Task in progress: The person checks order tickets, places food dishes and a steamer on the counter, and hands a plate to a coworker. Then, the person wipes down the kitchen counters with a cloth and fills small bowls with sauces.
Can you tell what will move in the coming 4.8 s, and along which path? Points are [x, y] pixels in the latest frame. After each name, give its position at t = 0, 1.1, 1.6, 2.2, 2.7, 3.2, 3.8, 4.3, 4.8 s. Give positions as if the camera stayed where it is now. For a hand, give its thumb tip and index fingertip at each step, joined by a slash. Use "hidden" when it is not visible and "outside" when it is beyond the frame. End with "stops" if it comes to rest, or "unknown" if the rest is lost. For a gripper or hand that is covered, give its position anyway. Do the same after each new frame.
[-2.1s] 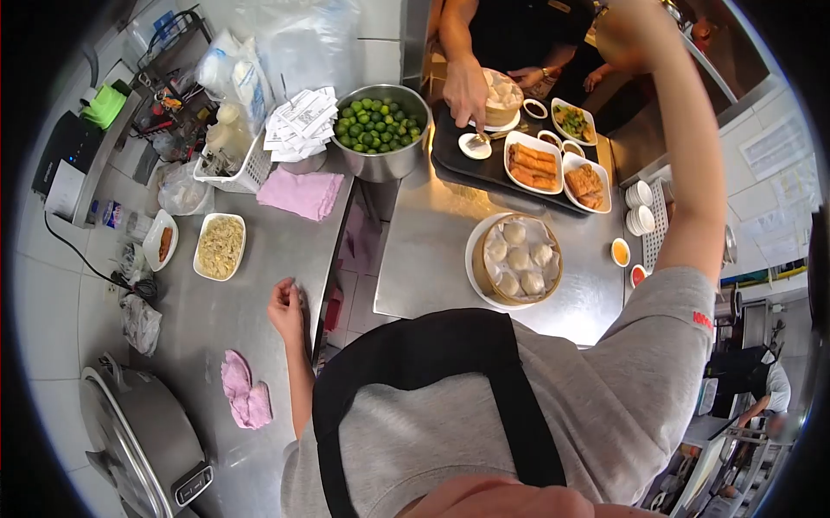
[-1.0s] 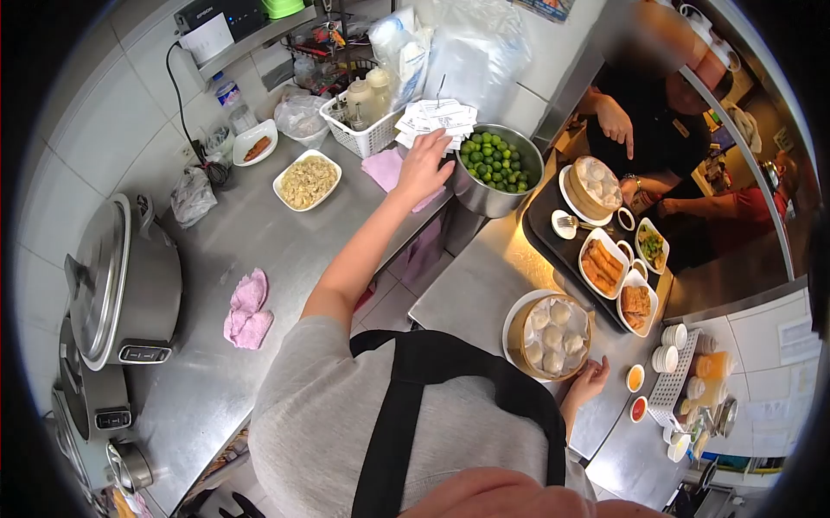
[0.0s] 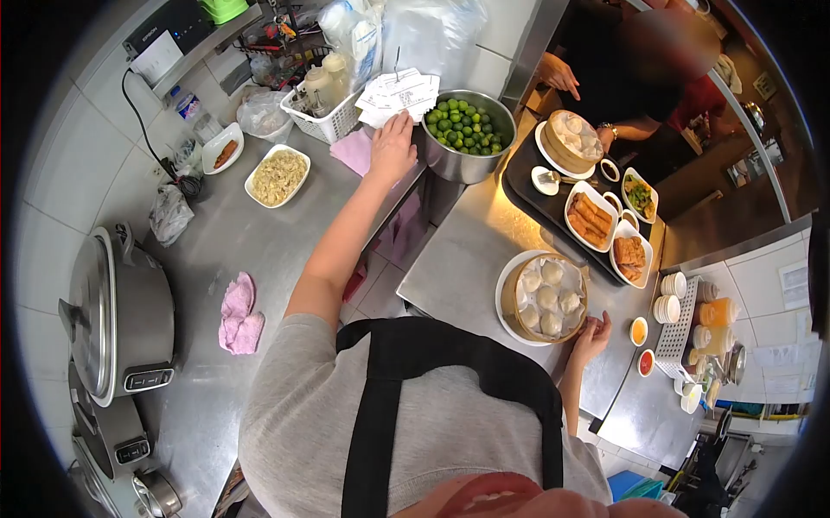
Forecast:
bamboo steamer of dumplings on a white plate: [546, 298] [546, 298] [551, 295] [578, 217] [512, 229] stops
crumpled pink cloth: [240, 315] [240, 315] [240, 315] [240, 315] [241, 307] [242, 284] [243, 271] stops
left hand: [412, 147]/[410, 117] [401, 179]/[395, 152] [383, 227]/[369, 200] [380, 226]/[362, 200] [250, 308]/[229, 286] [233, 284]/[232, 281] [226, 267]/[228, 269] [227, 268]/[224, 266] [244, 270]/[237, 255]
right hand: [595, 318]/[604, 311] [594, 322]/[602, 314] [551, 330]/[565, 322] [597, 235]/[601, 227] [576, 297]/[581, 286] [383, 261]/[377, 241] [372, 279]/[369, 259] [370, 282]/[369, 264] [372, 286]/[374, 272]

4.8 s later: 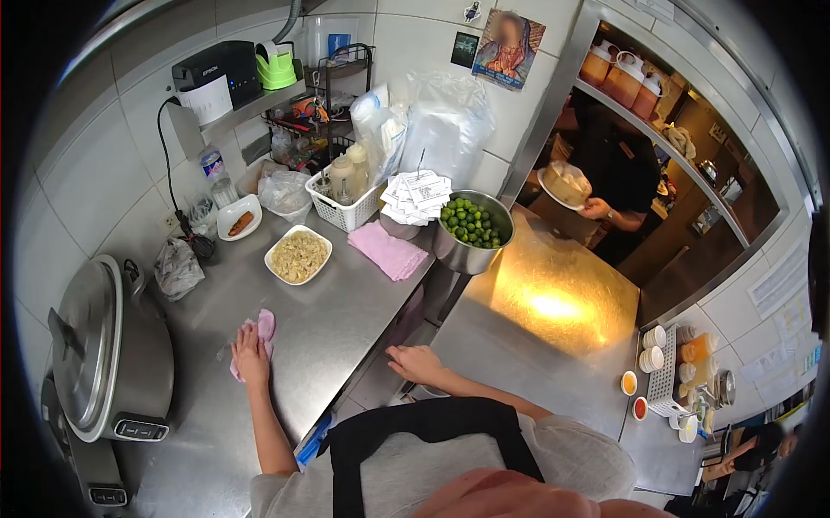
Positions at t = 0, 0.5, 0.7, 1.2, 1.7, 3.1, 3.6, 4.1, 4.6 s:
crumpled pink cloth: [257, 342] [266, 348] [265, 350] [266, 355] stops
left hand: [260, 340]/[253, 325] [259, 334]/[245, 319] [270, 342]/[256, 322] [279, 357]/[272, 327] [302, 507]/[272, 507] unknown
right hand: [391, 364]/[392, 352] [392, 364]/[394, 353] [392, 363]/[395, 353] [390, 364]/[391, 355] [316, 246]/[314, 244] unknown

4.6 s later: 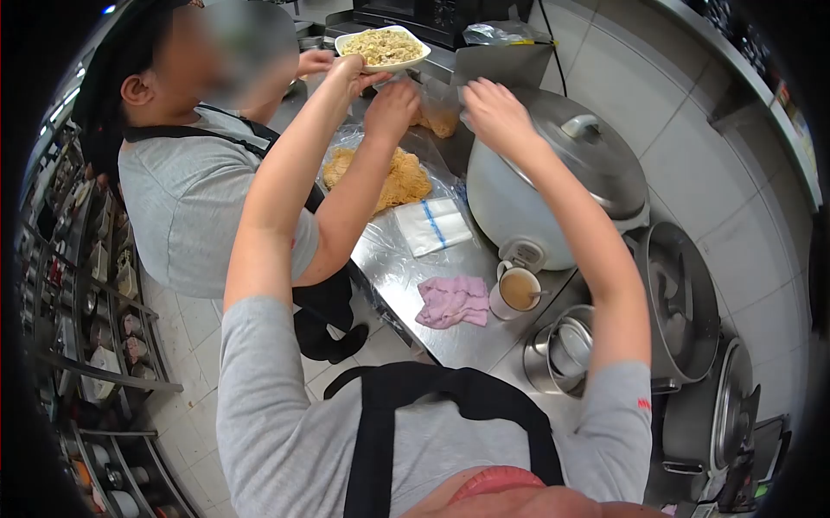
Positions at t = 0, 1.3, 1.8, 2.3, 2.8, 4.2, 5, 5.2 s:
square white bowl of fried rice: [383, 48] [397, 32] hidden hidden hidden hidden hidden hidden
crumpled pink cloth: [663, 517] [663, 517] [663, 517] [663, 517] [663, 517] [601, 496] [560, 430] [607, 451]
left hand: [366, 60]/[370, 54] [382, 32]/[391, 29] [493, 159]/[480, 144] [675, 263]/[673, 205] outside [607, 517]/[599, 508] [563, 454]/[564, 439] [603, 475]/[609, 462]
right hand: [474, 113]/[472, 94] [627, 370]/[639, 340] [622, 475]/[641, 462] outside outside outside outside outside

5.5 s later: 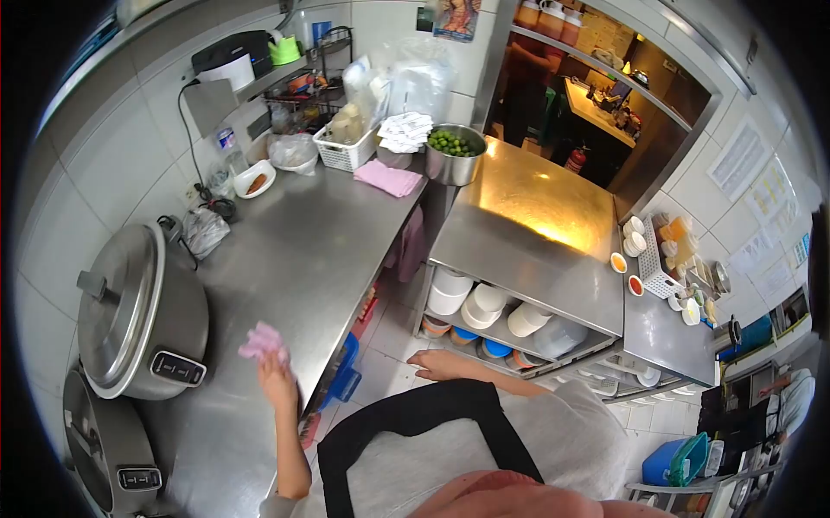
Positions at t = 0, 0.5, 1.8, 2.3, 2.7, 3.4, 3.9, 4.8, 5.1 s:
crumpled pink cloth: [263, 343] [479, 291] [570, 222] [480, 253] [577, 207] [547, 167] [589, 229] [661, 321] [680, 339]
left hand: [282, 364]/[273, 351] [456, 283]/[460, 272] [402, 222]/[405, 219] [447, 214]/[443, 203] [465, 232]/[449, 208] [469, 231]/[451, 208] [475, 229]/[459, 212] [470, 233]/[459, 214] [466, 233]/[455, 212]
right hand: [418, 374]/[409, 362] [469, 284]/[468, 270] [564, 210]/[572, 204] [473, 263]/[465, 249] [571, 200]/[579, 195] [542, 163]/[544, 159] [582, 225]/[590, 219] [654, 325]/[659, 314] [674, 335]/[679, 327]

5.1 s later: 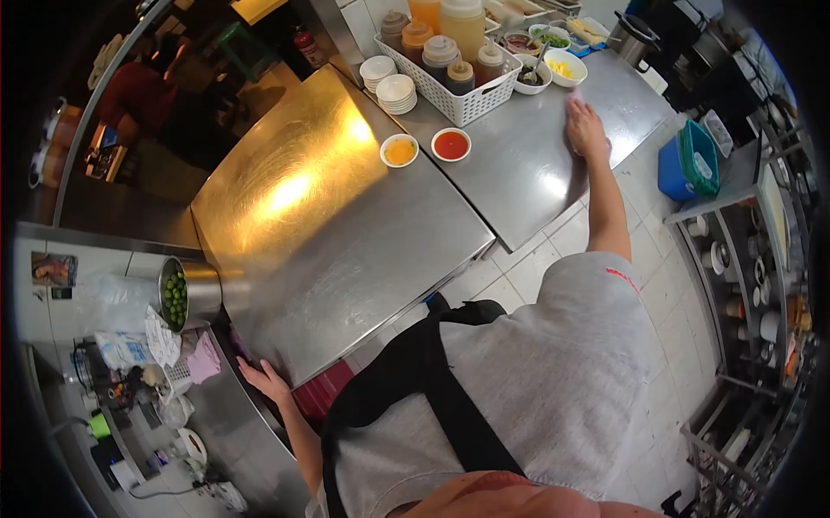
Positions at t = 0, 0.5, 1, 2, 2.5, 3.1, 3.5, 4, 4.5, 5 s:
crumpled pink cloth: [584, 119] [521, 196] [623, 104] [567, 159] [401, 247] [400, 283] [352, 271] [365, 164] [414, 207] [484, 199]
small white bowl of orange sauce: [399, 152] [399, 152] [399, 152] [399, 152] [399, 152] [405, 150] [383, 139] [332, 128] [388, 139] [429, 125]
left hand: [261, 360]/[238, 357] [352, 427]/[328, 428] [458, 390]/[438, 393] [517, 437]/[514, 441] [393, 333]/[381, 328] [411, 167]/[403, 131] [390, 154]/[381, 123] [338, 143]/[326, 111] [394, 153]/[387, 123] [431, 138]/[426, 114]
right hand: [570, 118]/[567, 101] [515, 203]/[508, 186] [622, 116]/[613, 100] [563, 171]/[554, 155] [399, 270]/[376, 254] [403, 292]/[368, 278] [338, 269]/[321, 246] [347, 161]/[371, 124] [405, 204]/[426, 170] [474, 199]/[490, 165]

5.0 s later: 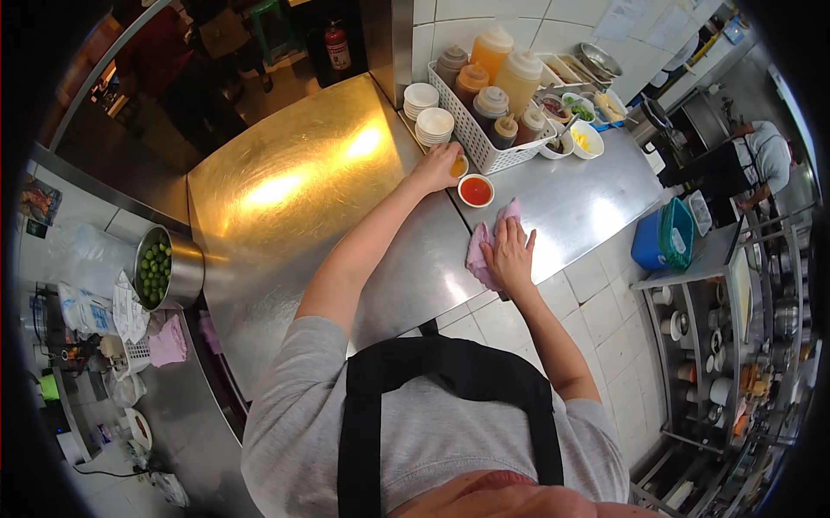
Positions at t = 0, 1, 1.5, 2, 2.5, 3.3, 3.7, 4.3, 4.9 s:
crumpled pink cloth: [493, 247] [445, 255] [255, 308] [198, 432] [172, 445] outside [257, 517] [230, 448] [166, 428]
left hand: [456, 178]/[457, 155] [348, 265]/[338, 239] [247, 440]/[229, 430] outside outside outside outside [255, 504]/[242, 497] [231, 444]/[195, 438]
right hand: [484, 245]/[505, 218] [462, 280]/[439, 257] [237, 305]/[230, 300] [187, 436]/[176, 427] [174, 457]/[158, 440] outside [269, 510]/[257, 516] [223, 444]/[211, 442] [205, 435]/[209, 438]

